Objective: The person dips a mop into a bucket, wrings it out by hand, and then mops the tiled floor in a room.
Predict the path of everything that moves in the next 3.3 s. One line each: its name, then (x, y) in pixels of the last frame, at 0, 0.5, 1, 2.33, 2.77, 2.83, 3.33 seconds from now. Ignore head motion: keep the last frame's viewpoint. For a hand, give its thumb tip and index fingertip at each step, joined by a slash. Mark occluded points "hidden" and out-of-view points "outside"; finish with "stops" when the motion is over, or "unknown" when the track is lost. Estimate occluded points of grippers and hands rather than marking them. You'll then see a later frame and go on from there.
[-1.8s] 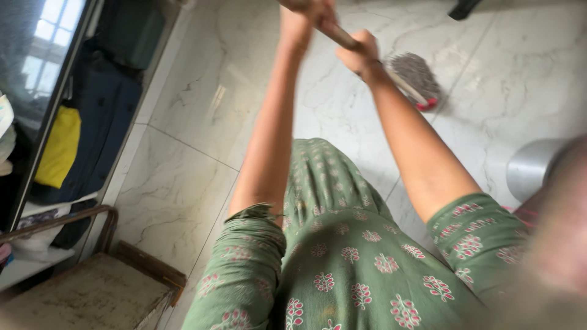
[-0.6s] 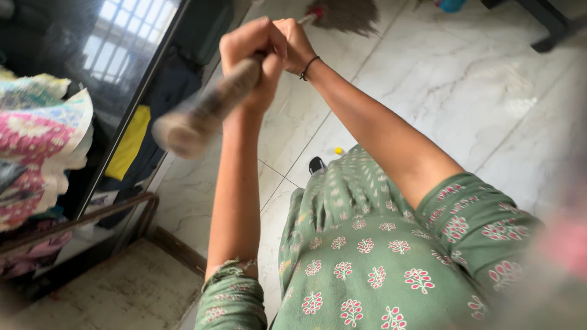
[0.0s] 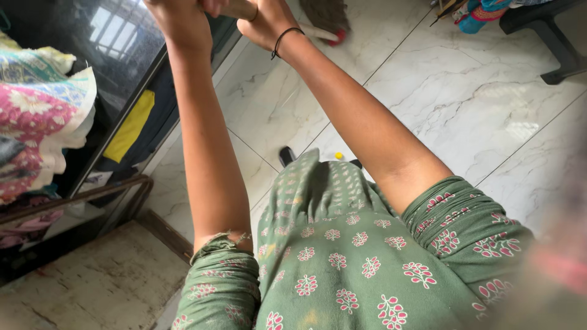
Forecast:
wooden-handled string mop: (266, 16) (344, 46) (228, 22) (290, 75) (213, 6) (204, 1) (237, 59)
right hand: (251, 21)/(254, 23) (323, 37)/(335, 41) (220, 33)/(226, 23) (280, 71)/(290, 77) (194, 1)/(207, 11) (187, 5)/(198, 12) (229, 61)/(234, 62)

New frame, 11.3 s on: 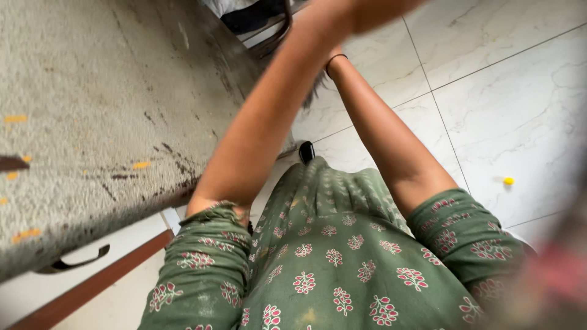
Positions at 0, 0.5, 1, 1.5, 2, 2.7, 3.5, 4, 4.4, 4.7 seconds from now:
wooden-handled string mop: (314, 81) (311, 68) (286, 121) (392, 161) (384, 173) (394, 162) outside outside outside outside
small yellow ball: (508, 182) (508, 182) (508, 182) (508, 182) (508, 182) (508, 182) (508, 182) (508, 182) (508, 182) outside
right hand: (301, 31)/(309, 39) (302, 37)/(305, 32) (279, 129)/(289, 128) (376, 163)/(382, 160) (349, 174)/(364, 167) (362, 169)/(374, 162) (550, 100)/(579, 66) (573, 67)/(586, 63) outside outside

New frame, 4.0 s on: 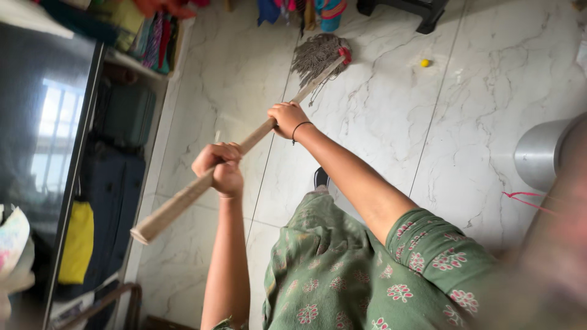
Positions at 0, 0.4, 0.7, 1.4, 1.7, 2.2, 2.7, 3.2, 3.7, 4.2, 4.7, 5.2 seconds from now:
wooden-handled string mop: (277, 119) (364, 75) (414, 32) outside (368, 9) (468, 51) (392, 26) (303, 72) (384, 82) (446, 112) (325, 123) (288, 124)
small yellow ball: (426, 63) (426, 63) outside hidden hidden hidden hidden hidden hidden hidden hidden hidden
black plastic stool: (404, 9) (404, 9) (404, 9) outside outside outside outside outside outside hidden hidden hidden
left hand: (230, 162)/(230, 158) (324, 83)/(327, 86) (397, 32)/(394, 32) outside (336, 50)/(339, 44) (436, 56)/(440, 51) (349, 30)/(350, 22) (314, 74)/(314, 65) (344, 70)/(340, 73) (431, 107)/(430, 102) (302, 144)/(295, 147) (222, 111)/(223, 119)
right hand: (275, 126)/(275, 120) (356, 82)/(359, 78) (394, 37)/(401, 39) outside (343, 24)/(358, 24) (446, 61)/(454, 57) (363, 49)/(377, 45) (284, 91)/(291, 83) (357, 96)/(363, 97) (415, 122)/(427, 120) (302, 133)/(311, 129) (270, 133)/(273, 134)

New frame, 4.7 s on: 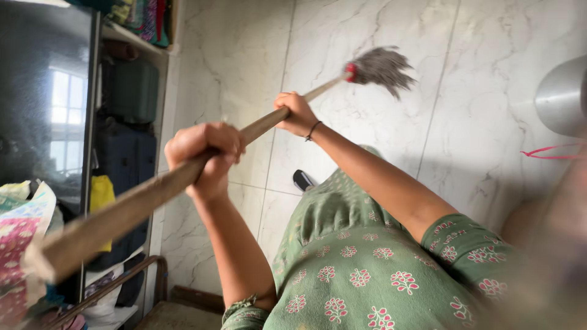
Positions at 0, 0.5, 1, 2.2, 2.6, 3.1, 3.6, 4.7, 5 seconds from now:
wooden-handled string mop: (286, 112) (245, 115) (369, 93) (207, 159) (280, 147) (385, 157) (277, 176) (335, 198) (359, 210)
left hand: (230, 148)/(228, 150) (132, 119)/(134, 127) (304, 76)/(311, 74) (62, 220)/(76, 216) (154, 162)/(167, 164) (334, 163)/(337, 165) (177, 207)/(188, 207) (258, 217)/(268, 217) (299, 231)/(306, 232)
right hand: (275, 120)/(284, 115) (240, 121)/(245, 122) (346, 93)/(352, 98) (207, 170)/(214, 164) (274, 151)/(276, 154) (371, 156)/(374, 160) (274, 173)/(280, 173) (324, 195)/(330, 195) (346, 205)/(353, 205)

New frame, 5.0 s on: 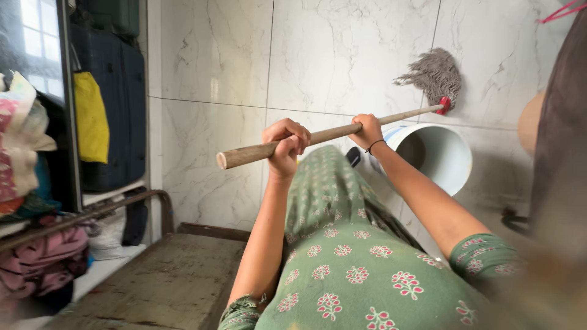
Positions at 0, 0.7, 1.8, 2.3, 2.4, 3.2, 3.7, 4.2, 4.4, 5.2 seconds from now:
wooden-handled string mop: (358, 127) (165, 133) (247, 144) (254, 179) (251, 185) (380, 117) (298, 69) (222, 61) outside outside
left hand: (289, 140)/(296, 140) outside/(7, 202) (172, 223)/(166, 221) (215, 294)/(185, 305) (191, 299)/(165, 308) (335, 146)/(330, 144) (213, 83)/(204, 79) (173, 142)/(169, 160) (136, 76)/(135, 85) outside
right hand: (345, 130)/(354, 130) (166, 148)/(176, 140) (249, 150)/(253, 145) (249, 189)/(255, 181) (246, 193)/(251, 186) (371, 118)/(376, 117) (290, 79)/(303, 77) (232, 72)/(236, 65) (227, 17)/(220, 6) outside

